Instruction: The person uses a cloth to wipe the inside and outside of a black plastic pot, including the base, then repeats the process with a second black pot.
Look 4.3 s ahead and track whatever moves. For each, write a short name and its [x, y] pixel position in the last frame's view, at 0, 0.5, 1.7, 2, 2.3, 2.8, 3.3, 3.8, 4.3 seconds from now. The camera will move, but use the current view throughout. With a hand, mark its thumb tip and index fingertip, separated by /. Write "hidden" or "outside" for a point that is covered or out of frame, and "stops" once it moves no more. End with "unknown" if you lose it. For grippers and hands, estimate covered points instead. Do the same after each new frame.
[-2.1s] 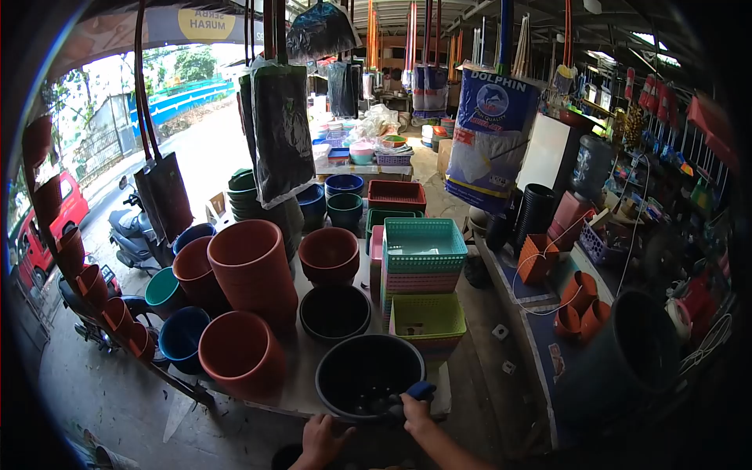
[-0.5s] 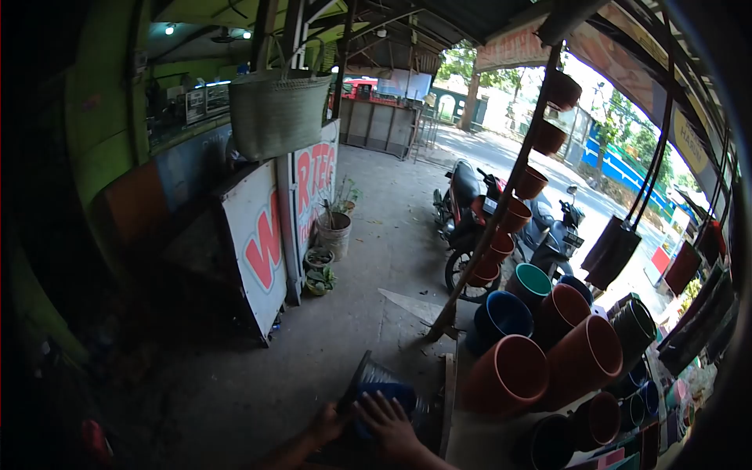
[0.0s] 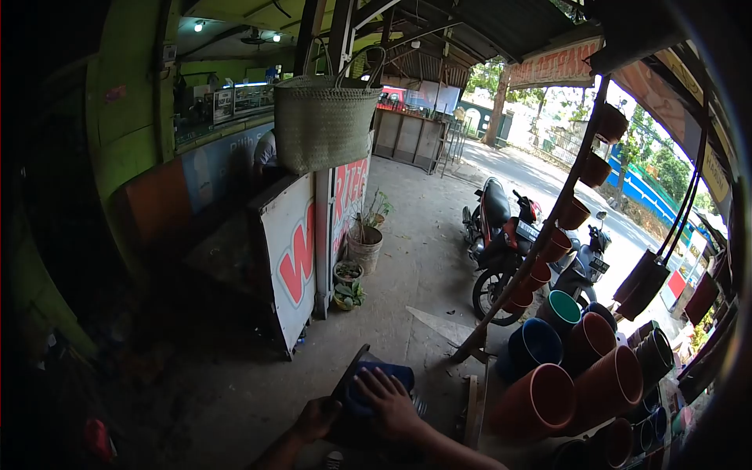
black plastic pot: [374, 405] [345, 389] [356, 380] [361, 385] [364, 362] [358, 358] [362, 380] [360, 365] [356, 360]
blue cloth: [381, 381] [357, 346] [354, 362] [394, 343] [388, 351] [377, 367] [391, 347] [427, 370] [397, 353]
left hand: [340, 404]/[344, 409] [291, 383]/[302, 389] [325, 375]/[333, 382] [322, 387]/[328, 379] [328, 364]/[332, 358] [349, 381]/[343, 379] [334, 393]/[336, 380] [328, 370]/[331, 360] [345, 378]/[342, 372]
right hand: [369, 417]/[358, 379] [366, 361]/[354, 344] [345, 390]/[336, 359] [399, 352]/[387, 355] [407, 378]/[394, 370] [354, 392]/[359, 362] [389, 360]/[384, 351] [415, 369]/[402, 367] [378, 372]/[395, 348]

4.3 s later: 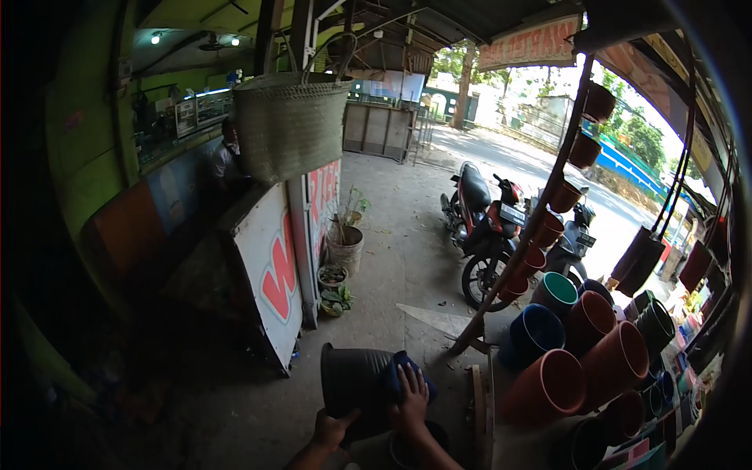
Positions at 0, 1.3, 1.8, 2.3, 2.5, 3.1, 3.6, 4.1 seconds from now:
black plastic pot: [364, 388] [362, 402] [453, 416] [581, 451] [606, 442] [589, 445] [586, 446] [581, 449]
blue cloth: [407, 374] [416, 396] [499, 447] outside outside outside outside outside
left hand: [356, 410]/[352, 401] [382, 445]/[380, 437] [415, 440]/[407, 417] [562, 449]/[561, 433] [593, 436]/[592, 423] [575, 438]/[580, 422] [566, 443]/[567, 430] [434, 464]/[431, 456]
right hand: [389, 396]/[404, 369] [405, 402]/[415, 395] [481, 445]/[492, 442] outside outside [585, 469]/outside outside outside

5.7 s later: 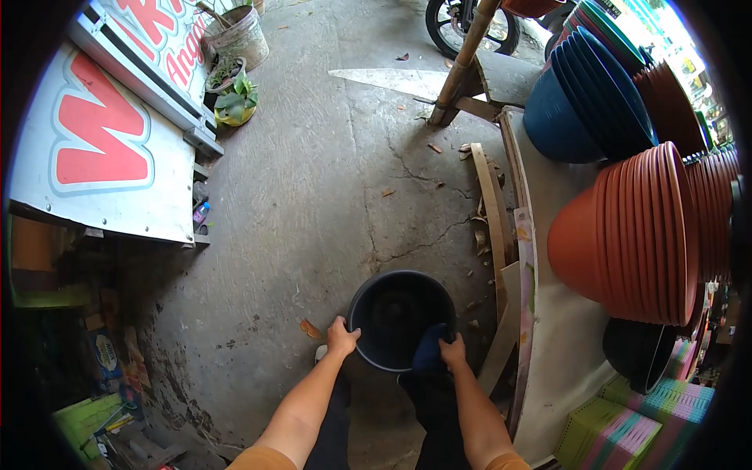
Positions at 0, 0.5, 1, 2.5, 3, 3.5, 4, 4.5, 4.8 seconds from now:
black plastic pot: [402, 321] [403, 354] hidden hidden hidden hidden hidden hidden hidden
blue cloth: [432, 349] [449, 398] hidden [131, 250] [150, 452] hidden hidden hidden hidden
left hand: [358, 330]/[344, 322] [331, 378]/[328, 340] unknown
right hand: [439, 340]/[457, 334] [469, 394]/[470, 381] unknown

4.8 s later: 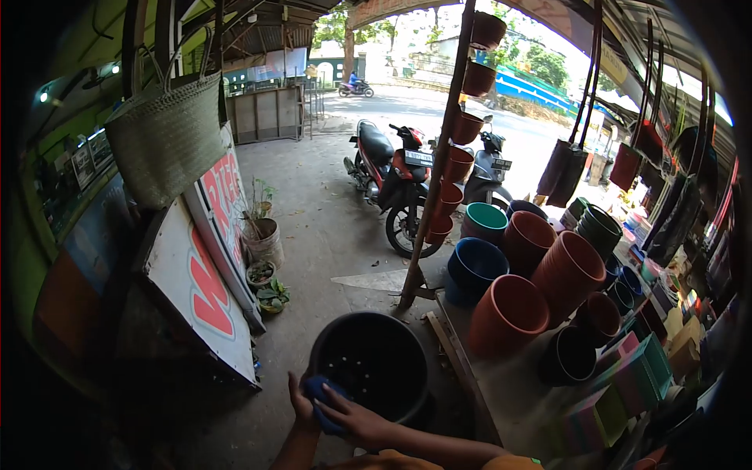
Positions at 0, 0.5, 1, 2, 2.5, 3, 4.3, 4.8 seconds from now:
black plastic pot: [368, 370] [380, 380] [411, 367] [472, 386] [472, 352] [474, 351] [501, 379] [496, 388]
blue cloth: [327, 399] [434, 389] [465, 371] [504, 339] [538, 375] [488, 377] [544, 368] [544, 406]
left hand: [294, 373]/[320, 369] [326, 382]/[330, 363] [409, 413]/[411, 407] [444, 392]/[443, 390] [439, 350]/[445, 350] [464, 357]/[462, 362] [507, 394]/[500, 384] [497, 396]/[491, 386]
right hand: [336, 435]/[316, 403] [440, 413]/[424, 402] [469, 395]/[460, 379] [508, 350]/[498, 333] [534, 369]/[516, 355] [460, 413]/[467, 375] [527, 382]/[540, 356] [541, 410]/[534, 406]

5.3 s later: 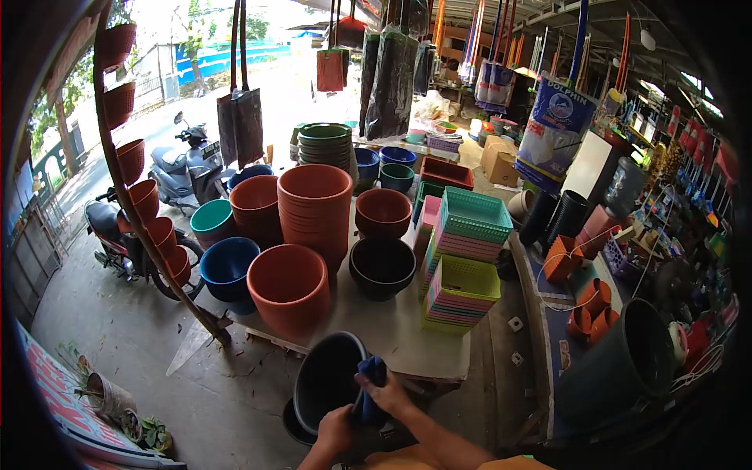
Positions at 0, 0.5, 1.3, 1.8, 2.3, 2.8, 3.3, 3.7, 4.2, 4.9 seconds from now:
black plastic pot: [335, 385] [360, 356] [387, 250] [381, 267] stops
black plastic pot: [295, 423] [295, 423] [295, 423] [295, 423] [295, 423] [295, 423] [295, 423] [295, 423] [288, 409] [286, 407]
blue cloth: [372, 385] [415, 362] [423, 269] [410, 276] [409, 276] [397, 316] [347, 401] [337, 410] stops
left hand: [355, 421]/[355, 411] [366, 404]/[361, 380] [371, 264]/[354, 256] [365, 277]/[355, 269] [364, 280]/[353, 275] [366, 329]/[354, 324] [309, 445]/[301, 445] [313, 450]/[305, 451] [316, 444]/[309, 450] [315, 443]/[309, 449]
right hand: [363, 376]/[370, 369] [397, 367]/[409, 355] [416, 264]/[429, 260] [405, 273]/[420, 266] [403, 277]/[419, 265] [398, 310]/[401, 311] [346, 397]/[349, 395] [328, 408]/[336, 400] [330, 403]/[334, 394] [334, 405]/[337, 394]

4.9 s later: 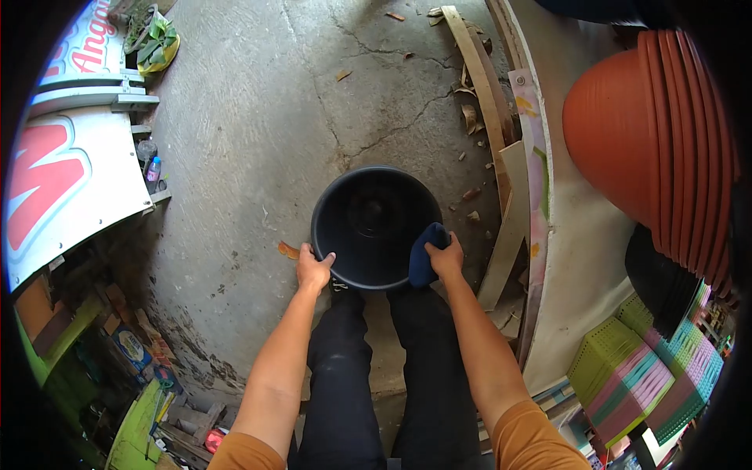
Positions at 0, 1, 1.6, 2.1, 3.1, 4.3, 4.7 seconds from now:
black plastic pot: [377, 228] [402, 313] outside hidden hidden hidden hidden
blue cloth: [427, 253] [462, 356] [599, 454] hidden hidden hidden hidden
left hand: [332, 257]/[315, 252] [324, 369]/[312, 308] unknown
right hand: [425, 245]/[446, 233] [487, 354]/[481, 344] outside/[587, 447] outside/[558, 443] outside/[598, 460] unknown

